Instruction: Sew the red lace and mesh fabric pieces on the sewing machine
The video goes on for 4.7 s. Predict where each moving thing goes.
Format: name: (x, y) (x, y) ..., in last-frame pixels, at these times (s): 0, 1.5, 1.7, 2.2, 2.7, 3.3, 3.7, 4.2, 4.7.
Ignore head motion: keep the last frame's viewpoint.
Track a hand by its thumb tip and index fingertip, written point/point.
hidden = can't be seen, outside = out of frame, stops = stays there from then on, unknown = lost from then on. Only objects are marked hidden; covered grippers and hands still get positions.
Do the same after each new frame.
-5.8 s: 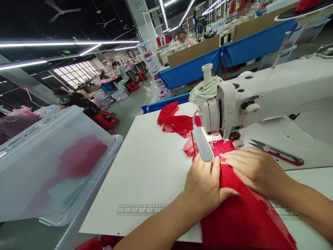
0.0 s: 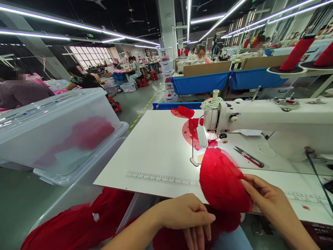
red lace and mesh fabric: (223, 181) (213, 187) (216, 186) (221, 180) (219, 183) (218, 180) stops
left hand: (223, 210)/(214, 223) (218, 156)/(209, 166) (214, 156)/(208, 164) (207, 168)/(211, 163) (204, 160)/(202, 163) (206, 158)/(204, 161) (202, 157)/(206, 156) stops
right hand: (239, 179)/(235, 176) (215, 164)/(211, 160) (215, 159)/(213, 152) (226, 149)/(223, 145) (213, 160)/(206, 157) (219, 160)/(210, 158) (220, 159)/(210, 158) (219, 158)/(210, 156) (219, 157)/(210, 155)

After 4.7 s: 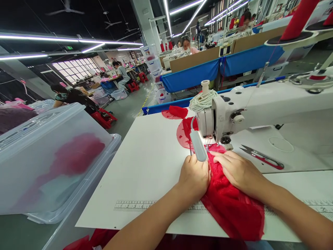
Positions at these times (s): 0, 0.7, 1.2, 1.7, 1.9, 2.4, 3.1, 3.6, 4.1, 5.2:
red lace and mesh fabric: (229, 198) (227, 172) (229, 180) (232, 191) (236, 195) (232, 194) (226, 188) (236, 195) (234, 196) (231, 193)
left hand: (206, 167)/(207, 166) (213, 175)/(204, 174) unknown

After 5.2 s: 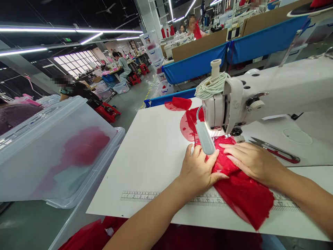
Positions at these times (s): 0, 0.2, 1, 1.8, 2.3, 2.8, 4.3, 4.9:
red lace and mesh fabric: (239, 186) (239, 184) (240, 184) (239, 179) (239, 180) (239, 180) (234, 172) (230, 172)
left hand: (232, 179)/(217, 151) (233, 180)/(217, 150) (236, 188)/(219, 158) (231, 180)/(218, 151) (230, 174)/(217, 159) (236, 188)/(220, 157) (199, 141)/(204, 137) (222, 184)/(216, 183)
right hand: (232, 155)/(223, 152) (233, 156)/(222, 154) (242, 159)/(224, 160) (238, 154)/(221, 154) (237, 160)/(224, 161) (240, 158)/(226, 161) (240, 153)/(221, 150) (234, 164)/(222, 166)

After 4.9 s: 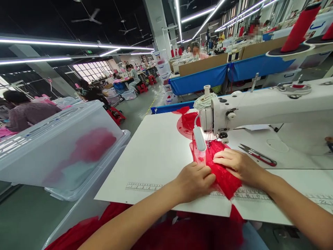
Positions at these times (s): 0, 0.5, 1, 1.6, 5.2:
red lace and mesh fabric: (220, 170) (221, 168) (216, 163) (217, 167) (219, 158)
left hand: (212, 179)/(208, 179) (209, 170)/(208, 173) (209, 185)/(214, 182) (213, 163)/(211, 166) (201, 155)/(203, 163)
right hand: (223, 163)/(213, 165) (233, 183)/(222, 173) (233, 170)/(224, 172) (232, 172)/(230, 177) (230, 161)/(220, 156)

